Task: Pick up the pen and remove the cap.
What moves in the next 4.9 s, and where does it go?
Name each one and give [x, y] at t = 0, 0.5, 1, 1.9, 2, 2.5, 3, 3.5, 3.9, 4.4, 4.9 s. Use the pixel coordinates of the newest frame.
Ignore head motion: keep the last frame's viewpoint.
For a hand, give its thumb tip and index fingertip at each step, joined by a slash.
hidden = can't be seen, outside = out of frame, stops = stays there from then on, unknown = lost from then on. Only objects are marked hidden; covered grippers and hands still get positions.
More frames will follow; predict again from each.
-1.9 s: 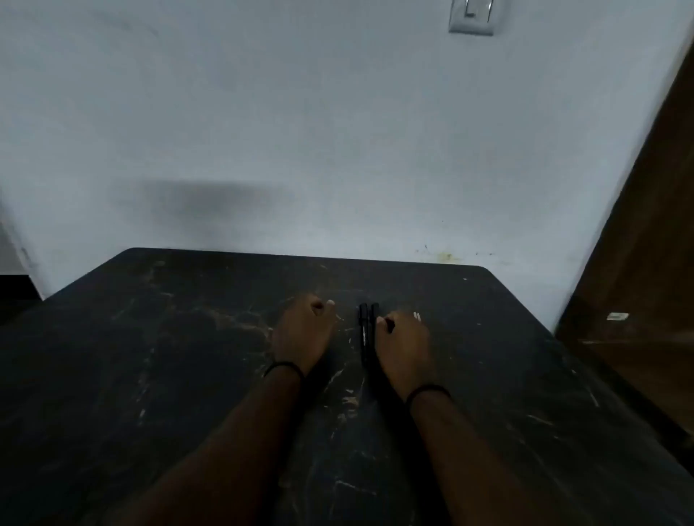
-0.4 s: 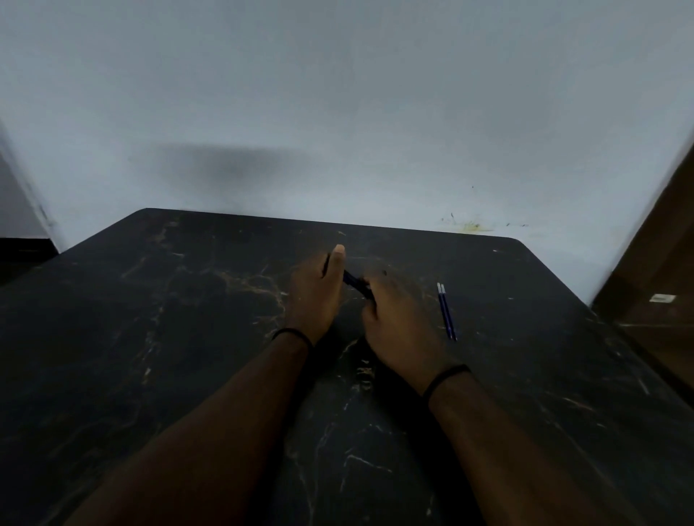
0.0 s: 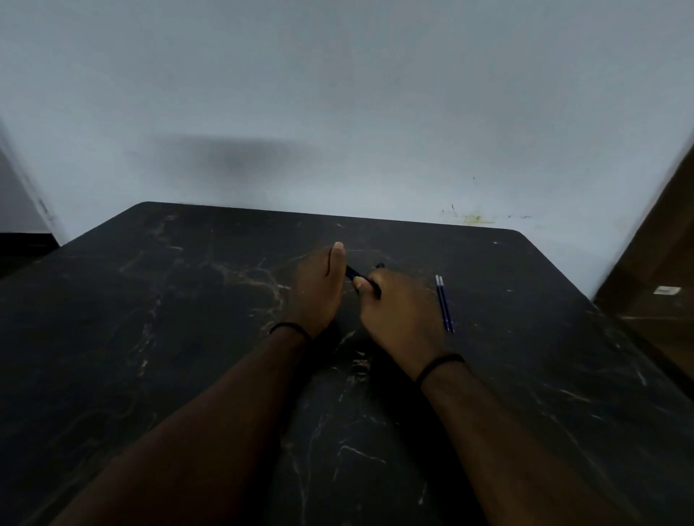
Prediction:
black pen (barrel): [361, 280] [377, 285] [379, 270] [356, 280] [357, 279] [359, 277] [363, 280] [361, 282] [361, 279] [363, 278] [369, 283]
black pen cap: [344, 269] [317, 274] [317, 280] stops
blue pen tip section: hidden [358, 270] [365, 254] [344, 260] stops
left hand: [333, 242]/[339, 274] [302, 248]/[294, 274] [308, 238]/[304, 247] [345, 256]/[354, 267] [345, 255]/[355, 266] [348, 256]/[360, 262] [348, 260]/[365, 261] [348, 257]/[359, 264] [350, 257]/[362, 263] [350, 254]/[358, 266] [348, 257]/[357, 269]
right hand: [358, 275]/[370, 302] [364, 276]/[384, 307] [382, 273]/[379, 278] [357, 285]/[345, 296] [357, 283]/[345, 289] [355, 282]/[351, 280] [365, 281]/[354, 289] [354, 285]/[359, 276] [364, 283]/[359, 285] [361, 285]/[362, 278] [361, 284]/[359, 285]

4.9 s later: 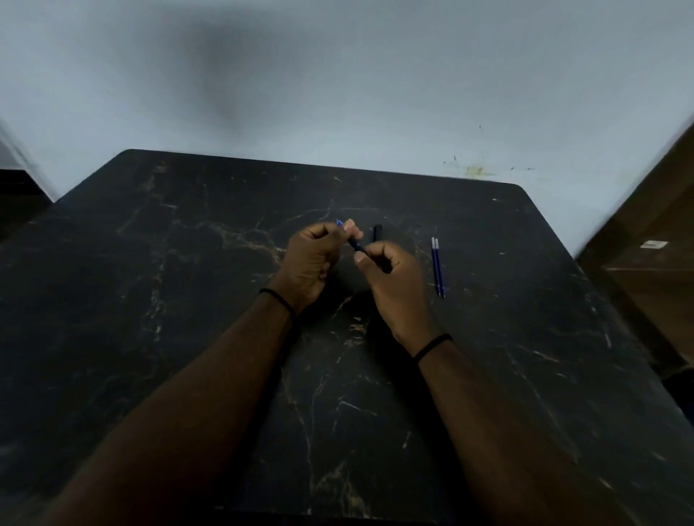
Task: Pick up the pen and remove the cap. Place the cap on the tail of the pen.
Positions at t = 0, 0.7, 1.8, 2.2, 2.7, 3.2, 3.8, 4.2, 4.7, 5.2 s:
black pen (barrel): [365, 253] [370, 258] [393, 250] [383, 253] [358, 239] stops
blue pen tip section: [344, 228] [308, 218] [298, 246] [295, 256] stops
blue ink refill: hidden [352, 243] [396, 228] [405, 220] [461, 227] [463, 237] [454, 254] [463, 257] [472, 260] hidden
left hand: [346, 226]/[354, 238] [303, 201]/[308, 219] [344, 221]/[340, 226] [386, 264]/[391, 257] [367, 245]/[366, 237] stops
right hand: [358, 253]/[356, 254] [358, 254]/[354, 251] [385, 237]/[382, 240] [388, 230]/[387, 228] [454, 213]/[451, 204] [452, 226]/[447, 247] [451, 245]/[455, 261] [457, 248]/[454, 252] [471, 265]/[481, 255] [458, 252]/[460, 246]

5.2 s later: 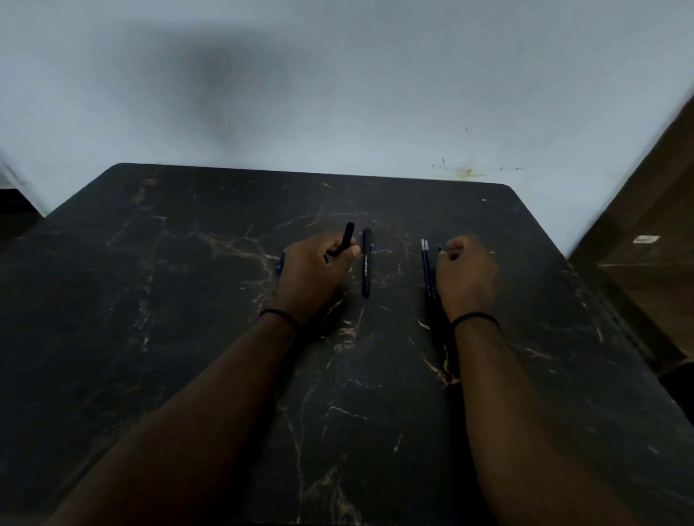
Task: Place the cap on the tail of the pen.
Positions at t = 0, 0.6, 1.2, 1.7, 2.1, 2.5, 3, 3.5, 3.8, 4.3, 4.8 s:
blue ink refill: [430, 269] [430, 269] [420, 251] [425, 245] [422, 205] [395, 216] [396, 222] [419, 216] [404, 222] [401, 221] [365, 211]
right hand: [447, 252]/[449, 247] [448, 249]/[449, 246] [427, 260]/[442, 267] [429, 257]/[442, 266] [423, 223]/[426, 229] [395, 229]/[390, 208] [392, 223]/[384, 214] [415, 220]/[398, 218] [402, 221]/[384, 222] [401, 221]/[384, 222] [367, 234]/[370, 218]

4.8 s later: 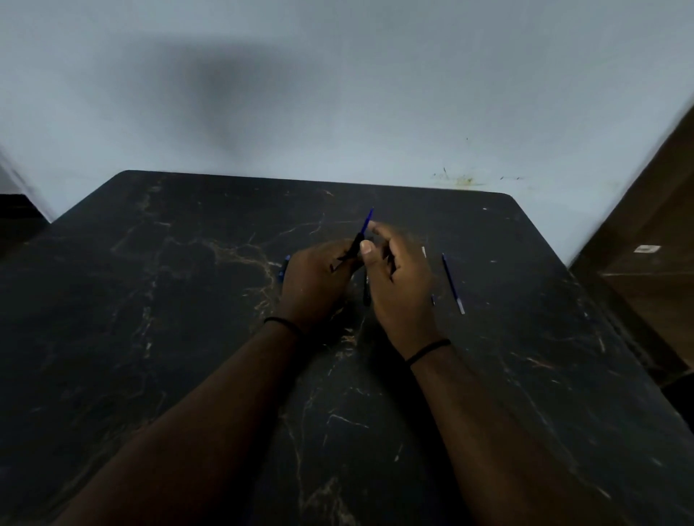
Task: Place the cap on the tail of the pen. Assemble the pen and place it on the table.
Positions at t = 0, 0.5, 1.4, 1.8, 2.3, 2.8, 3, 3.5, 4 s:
black pen (barrel): [354, 248] [377, 255] [377, 256] [376, 256] [373, 257] [375, 259] [375, 267] [365, 272] [367, 267]
blue pen tip section: [284, 268] hidden hidden hidden hidden [287, 227] [298, 231] [312, 234] [331, 242]
blue ink refill: [368, 221] [388, 226] [382, 225] [380, 225] [377, 227] [369, 230] [348, 239] [335, 253] hidden
left hand: [359, 251]/[360, 254] [295, 230]/[288, 246] [324, 263]/[310, 255] [300, 254]/[272, 260] [306, 259]/[285, 266] [286, 231]/[294, 228] [291, 227]/[297, 225] [299, 228]/[310, 228] [320, 233]/[328, 234]
right hand: [369, 242]/[372, 227] [377, 240]/[377, 245] [374, 244]/[376, 248] [373, 244]/[375, 249] [371, 245]/[373, 251] [366, 244]/[368, 249] [357, 251]/[355, 256] [348, 265]/[350, 267] [354, 260]/[350, 260]

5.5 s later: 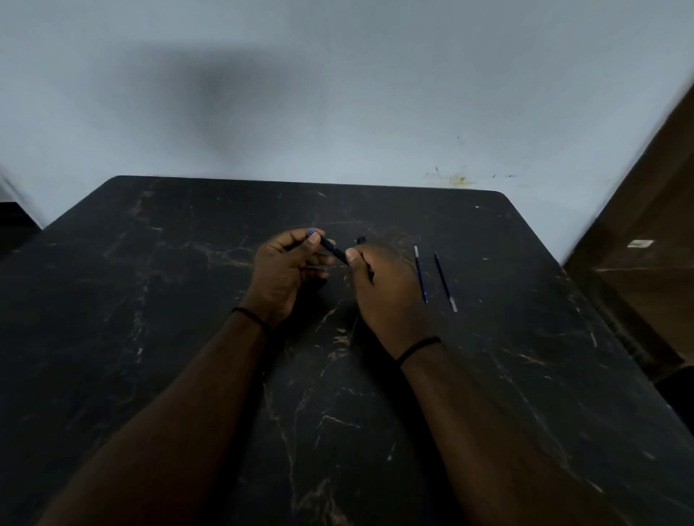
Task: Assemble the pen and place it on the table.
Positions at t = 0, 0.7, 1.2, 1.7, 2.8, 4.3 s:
black pen cap: [311, 280] [311, 280] [311, 280] [311, 280] [311, 280] [289, 245]
blue pen tip section: [322, 241] [321, 239] [319, 239] [318, 237] [313, 240] [315, 256]
left hand: [315, 238]/[325, 236] [317, 239]/[325, 236] [315, 238]/[324, 236] [317, 238]/[326, 237] [322, 236]/[330, 250] [276, 234]/[278, 232]
right hand: [353, 251]/[352, 267] [347, 264]/[352, 266] [347, 255]/[348, 265] [341, 269]/[347, 263] [341, 265]/[347, 276] [341, 272]/[344, 279]

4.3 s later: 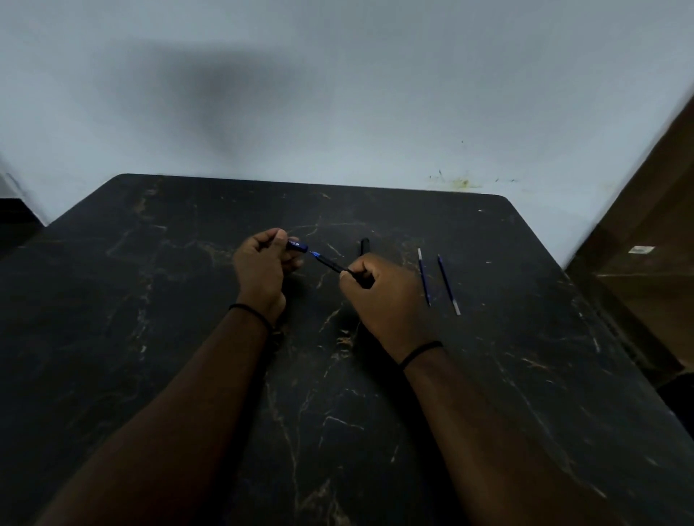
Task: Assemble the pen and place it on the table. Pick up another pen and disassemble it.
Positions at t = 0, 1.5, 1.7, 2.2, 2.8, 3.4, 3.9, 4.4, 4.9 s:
black pen (barrel): [349, 273] [345, 276] [343, 276] [342, 274] [351, 268] [350, 271] [332, 270] [366, 261] [318, 253]
black pen cap: [296, 245] [296, 255] [299, 255] [309, 258] [324, 251] [323, 254] [323, 246] [366, 248] [314, 237]
black capped pen: [364, 246] [364, 246] [364, 246] [364, 246] [364, 246] [364, 246] [364, 246] [389, 250] [366, 252]
left hand: [281, 234]/[283, 233] [287, 232]/[303, 234] [291, 231]/[307, 234] [305, 240]/[318, 233] [315, 241]/[321, 233] [310, 243]/[322, 242] [316, 232]/[329, 231] [374, 261]/[340, 282] [323, 255]/[312, 272]
right hand: [346, 273]/[349, 280] [342, 275]/[345, 282] [340, 275]/[343, 281] [335, 277]/[341, 272] [348, 268]/[349, 274] [347, 268]/[346, 276] [331, 276]/[342, 286] [389, 262]/[394, 279] [363, 261]/[374, 272]

